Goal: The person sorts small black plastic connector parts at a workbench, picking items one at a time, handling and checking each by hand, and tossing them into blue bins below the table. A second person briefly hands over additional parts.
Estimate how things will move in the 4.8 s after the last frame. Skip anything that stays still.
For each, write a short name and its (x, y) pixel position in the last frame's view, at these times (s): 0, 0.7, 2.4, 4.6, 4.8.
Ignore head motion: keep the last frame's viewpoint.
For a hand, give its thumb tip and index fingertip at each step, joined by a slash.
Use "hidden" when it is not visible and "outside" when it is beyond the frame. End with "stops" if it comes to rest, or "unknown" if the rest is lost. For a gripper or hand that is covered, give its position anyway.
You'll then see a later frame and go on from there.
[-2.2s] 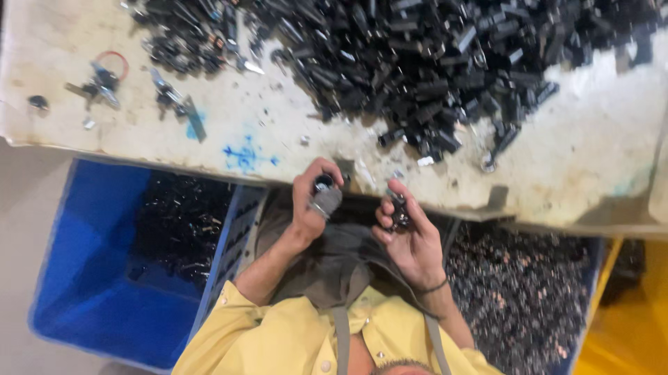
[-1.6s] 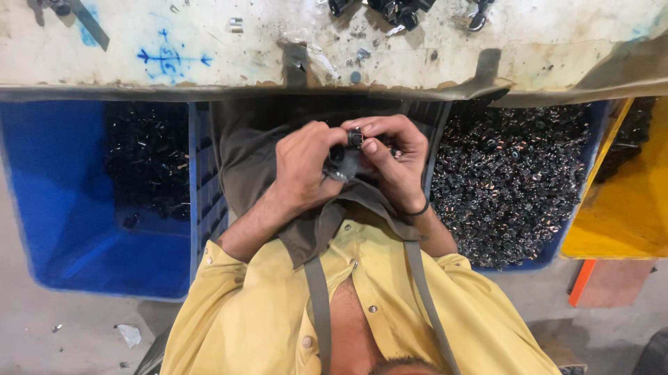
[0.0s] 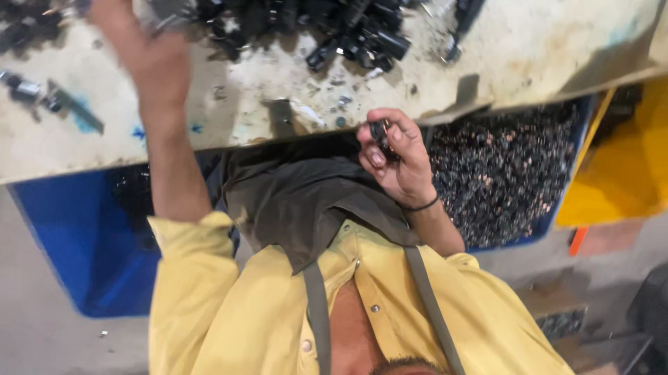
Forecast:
black lock barrel with keys: hidden hidden hidden (119, 68) (246, 149)
small round black switch cap: hidden hidden hidden (369, 131) (351, 141)
left hand: (186, 9)/outside (314, 180)/(311, 123) (185, 52)/(179, 10) (148, 39)/(143, 35) (224, 137)/(268, 142)
right hand: (398, 127)/(377, 115) (333, 184)/(329, 176) (380, 117)/(364, 102) (386, 124)/(379, 119) (372, 141)/(372, 126)

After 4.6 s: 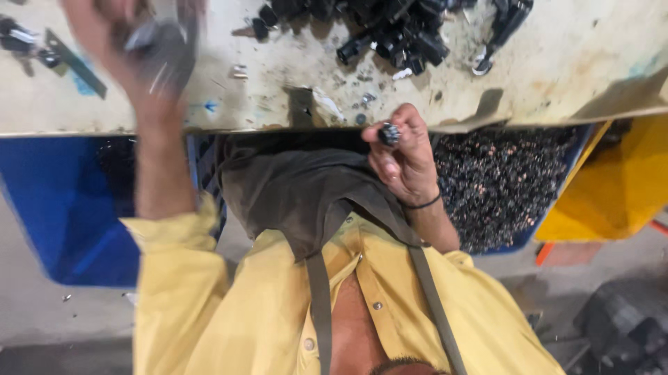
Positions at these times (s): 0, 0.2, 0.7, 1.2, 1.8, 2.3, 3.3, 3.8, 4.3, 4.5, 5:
black lock barrel with keys: (144, 35) (270, 139) (341, 163) hidden hidden hidden hidden hidden hidden hidden hidden
black lock barrel with keys: hidden hidden hidden hidden hidden (322, 48) (235, 87) (354, 164) (337, 164) (331, 164) hidden
small round black switch cap: (388, 133) (372, 142) (369, 159) hidden hidden hidden hidden hidden hidden hidden hidden
handful of small black switch caps: hidden hidden hidden hidden hidden hidden (523, 192) (431, 175) (395, 164) (379, 159) (424, 159)
left hand: (182, 8)/(173, 1) (252, 125)/(291, 133) (357, 175)/(346, 150) (343, 190)/(358, 118) (291, 164)/(249, 92) (295, 79)/(314, 49) (228, 114)/(208, 73) (373, 176)/(380, 145) (355, 195)/(388, 130) (325, 189)/(336, 140) (259, 143)/(221, 102)
right hand: (407, 128)/(400, 122) (394, 146)/(395, 129) (376, 166)/(389, 157) (342, 181)/(336, 169) (533, 136)/(565, 136) (470, 125)/(495, 111) (564, 184)/(553, 177) (447, 169)/(445, 164) (368, 186)/(365, 171) (355, 172)/(354, 161) (446, 139)/(426, 130)

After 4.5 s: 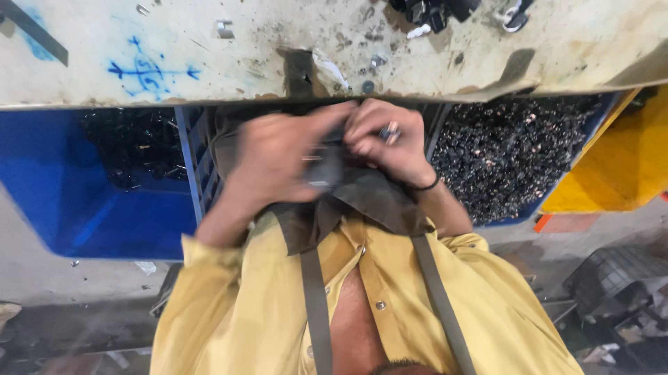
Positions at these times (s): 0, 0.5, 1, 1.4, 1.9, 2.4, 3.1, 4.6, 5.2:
black lock barrel with keys: hidden hidden hidden hidden (382, 291) (411, 331) (426, 354) (358, 290) (314, 150)
handful of small black switch caps: (388, 133) (440, 132) (417, 138) (411, 118) (421, 94) (420, 85) (418, 96) (409, 96) (402, 102)
left hand: (325, 165)/(338, 110) (248, 113)/(198, 62) outside (396, 214)/(408, 222) (411, 286)/(508, 300) (409, 291)/(513, 318) (430, 295)/(559, 319) (363, 250)/(387, 268) (392, 173)/(426, 186)
right hand: (360, 147)/(359, 136) (467, 108)/(444, 97) (435, 120)/(421, 107) (431, 96)/(417, 83) (441, 70)/(429, 54) (439, 59)/(427, 40) (438, 74)/(424, 58) (427, 72)/(412, 57) (417, 78)/(405, 63)

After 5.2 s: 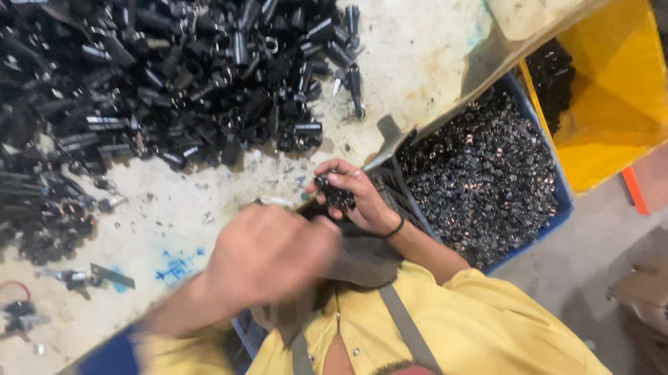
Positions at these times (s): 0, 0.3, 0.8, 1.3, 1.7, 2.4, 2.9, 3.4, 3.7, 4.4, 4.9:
black lock barrel with keys: (292, 258) (270, 231) (289, 233) hidden hidden hidden hidden hidden hidden hidden hidden
black lock barrel with keys: hidden hidden hidden hidden hidden (210, 196) (287, 239) (304, 232) hidden hidden hidden
handful of small black switch caps: (336, 194) (333, 193) hidden hidden hidden (359, 225) (325, 207) hidden hidden hidden (330, 220)
left hand: (317, 238)/(327, 230) (282, 230)/(263, 200) (302, 244)/(280, 198) (214, 284)/(211, 279) (208, 303)/(181, 301) (242, 177)/(220, 178) (302, 229)/(287, 222) (317, 231)/(298, 193) (320, 237)/(302, 188) (206, 288)/(193, 301) (234, 147)/(208, 119)
right hand: (333, 176)/(322, 173) (319, 197)/(315, 187) (299, 243)/(294, 238) (330, 224)/(323, 221) (328, 232)/(315, 227) (351, 216)/(342, 216) (327, 191)/(321, 191) (313, 229)/(307, 225) (317, 228)/(311, 222) (321, 221)/(312, 209) (324, 235)/(320, 225)

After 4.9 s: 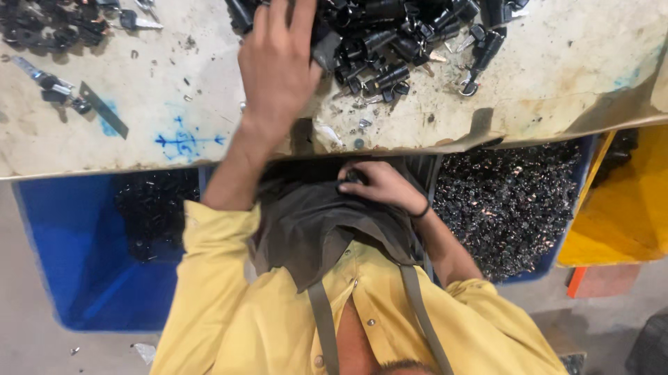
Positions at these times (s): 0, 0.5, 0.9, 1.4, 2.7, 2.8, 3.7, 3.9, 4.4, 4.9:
black lock barrel with keys: hidden (264, 92) (313, 156) (343, 188) hidden hidden hidden hidden hidden hidden
black lock barrel with keys: hidden hidden hidden hidden hidden hidden hidden (209, 150) (338, 192) (326, 206)
handful of small black switch caps: (355, 178) (388, 189) (386, 187) hidden (382, 180) (389, 181) (403, 166) (374, 173) hidden hidden
left hand: (316, 46)/outside (250, 74)/(255, 63) (331, 174)/(321, 148) (355, 197)/(348, 176) (260, 91)/(247, 74) (249, 107)/(232, 77) unknown
right hand: (342, 190)/(342, 177) (400, 169)/(382, 160) (395, 163)/(379, 149) (366, 179)/(365, 170) (400, 159)/(375, 151) (413, 155)/(386, 157) (420, 124)/(399, 128) (386, 144)/(360, 141) (360, 196)/(366, 187) (329, 203)/(332, 196)

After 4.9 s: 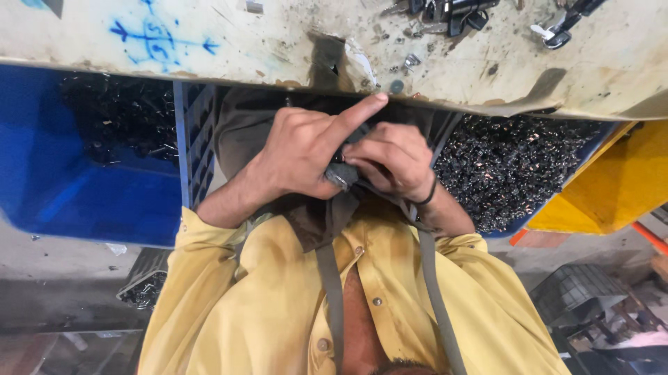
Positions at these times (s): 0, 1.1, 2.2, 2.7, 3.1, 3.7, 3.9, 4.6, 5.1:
handful of small black switch caps: hidden (410, 132) hidden (416, 115) (422, 122) hidden hidden hidden hidden
small round black switch cap: hidden hidden hidden hidden hidden hidden hidden (398, 104) (419, 110)
left hand: (346, 164)/(379, 88) outside (360, 171)/(393, 103) (162, 106)/(123, 38) unknown
right hand: (342, 151)/(350, 145) (431, 115)/(403, 102) (367, 160)/(373, 146) (431, 95)/(396, 93) (448, 110)/(431, 95) (371, 146)/(382, 137) (362, 156)/(366, 145) (427, 105)/(396, 98) (443, 114)/(434, 94)

